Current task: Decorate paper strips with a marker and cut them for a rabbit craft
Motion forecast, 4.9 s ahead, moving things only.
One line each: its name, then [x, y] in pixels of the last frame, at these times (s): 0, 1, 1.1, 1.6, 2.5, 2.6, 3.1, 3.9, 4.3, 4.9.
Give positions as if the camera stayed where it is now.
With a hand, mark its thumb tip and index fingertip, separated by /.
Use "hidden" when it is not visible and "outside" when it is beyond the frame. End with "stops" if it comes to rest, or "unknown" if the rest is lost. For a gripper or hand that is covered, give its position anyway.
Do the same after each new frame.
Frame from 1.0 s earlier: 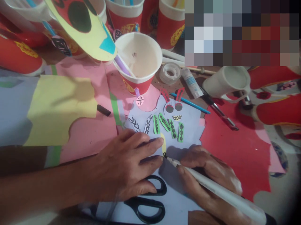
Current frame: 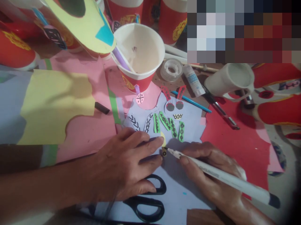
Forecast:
white marker with black tip: [223, 176] [221, 180] [222, 181] [221, 181] [223, 169] [221, 169] [219, 169] [220, 172] [219, 173] [226, 165]
right hand: [181, 155]/[186, 160] [180, 156]/[186, 162] [182, 156]/[187, 163] [179, 158]/[184, 164] [186, 150]/[187, 152] [184, 150]/[186, 153] [182, 151]/[184, 153] [184, 152]/[186, 154] [182, 152]/[184, 156] [193, 148]/[197, 149]

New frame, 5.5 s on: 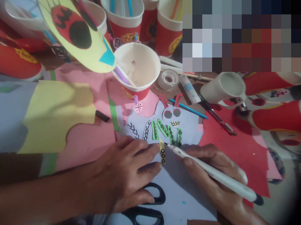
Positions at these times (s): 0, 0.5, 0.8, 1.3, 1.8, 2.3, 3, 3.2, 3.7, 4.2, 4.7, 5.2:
white marker with black tip: [214, 173] [208, 175] [204, 177] [197, 176] [212, 173] [211, 176] [206, 175] [208, 175] [209, 175] [211, 178] [213, 180] [215, 171]
right hand: [185, 156]/[188, 155] [185, 162]/[179, 149] [183, 162]/[175, 152] [179, 161]/[171, 154] [188, 160]/[182, 148] [184, 158]/[183, 158] [181, 158]/[180, 158] [182, 158]/[181, 158] [182, 158]/[183, 158] unknown

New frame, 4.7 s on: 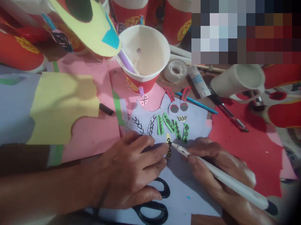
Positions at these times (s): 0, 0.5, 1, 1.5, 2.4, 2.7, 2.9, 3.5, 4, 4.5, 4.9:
white marker with black tip: [223, 177] [225, 168] [225, 163] [223, 163] [199, 175] [198, 175] [198, 174] [225, 182] [212, 174] [208, 172] [208, 171]
small yellow paper strip: [169, 146] [169, 146] [168, 145] [165, 150] [163, 149] stops
left hand: [165, 192]/[166, 163] [164, 192]/[167, 163] [164, 192]/[167, 162] [154, 186]/[168, 163] [154, 180]/[161, 162] [154, 174]/[159, 164] [154, 174]/[158, 165] [156, 185]/[165, 160] [160, 195]/[165, 161] [162, 200]/[162, 163] [162, 202]/[162, 165]
right hand: [191, 155]/[191, 156] [192, 151]/[195, 145] [195, 151]/[199, 142] [195, 152]/[196, 144] [179, 162]/[172, 158] [179, 163]/[172, 158] [179, 163]/[172, 158] [204, 173]/[187, 149] [188, 159]/[186, 156] [183, 157]/[183, 155] [185, 155]/[185, 154]

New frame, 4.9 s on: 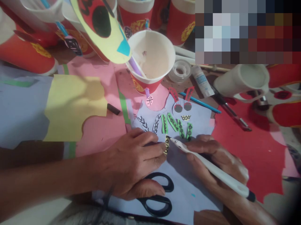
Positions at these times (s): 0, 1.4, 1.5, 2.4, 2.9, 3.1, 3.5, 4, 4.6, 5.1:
white marker with black tip: [211, 167] [253, 176] [254, 178] [258, 189] [236, 161] [229, 153] [217, 159] [212, 156] [210, 153] [211, 156]
left hand: [167, 193]/[166, 161] [164, 186]/[159, 168] [164, 185]/[162, 165] [162, 190]/[164, 166] [162, 185]/[167, 161] [164, 187]/[167, 161] [164, 189]/[165, 158] [162, 186]/[168, 162] [162, 185]/[168, 161] [163, 184]/[168, 163]
right hand: [189, 152]/[189, 151] [224, 151]/[226, 140] unknown

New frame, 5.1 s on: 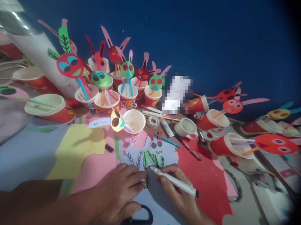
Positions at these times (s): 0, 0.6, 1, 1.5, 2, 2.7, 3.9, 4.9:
white marker with black tip: [174, 181] [173, 178] [176, 180] [179, 179] [171, 190] [164, 193] [172, 195] [175, 187]
left hand: [142, 207]/[147, 189] [139, 206]/[147, 190] [140, 205]/[147, 190] [140, 208]/[145, 188] [141, 207]/[146, 188] [139, 203]/[145, 187] [139, 201]/[140, 194] [140, 210]/[142, 195]
right hand: [161, 176]/[161, 176] [162, 175]/[160, 174] [165, 175]/[162, 174] [163, 174]/[163, 172] [161, 180]/[153, 175] [159, 182]/[150, 182] [160, 183]/[153, 175] [159, 181]/[159, 178]

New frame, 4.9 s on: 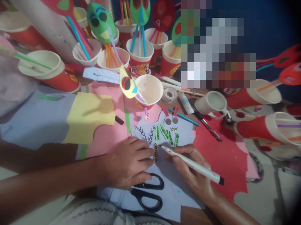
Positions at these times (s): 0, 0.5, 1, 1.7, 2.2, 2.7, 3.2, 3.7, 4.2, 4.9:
white marker with black tip: [192, 164] [189, 162] [190, 162] [190, 162] [202, 167] [193, 163] [188, 162] [186, 161] [183, 162] [185, 166]
left hand: [152, 178]/[154, 166] [154, 176]/[160, 163] [152, 176]/[160, 166] [151, 173]/[159, 164] [152, 176]/[156, 162] [151, 177]/[156, 162] [152, 177]/[155, 164] [152, 178]/[154, 165] stops

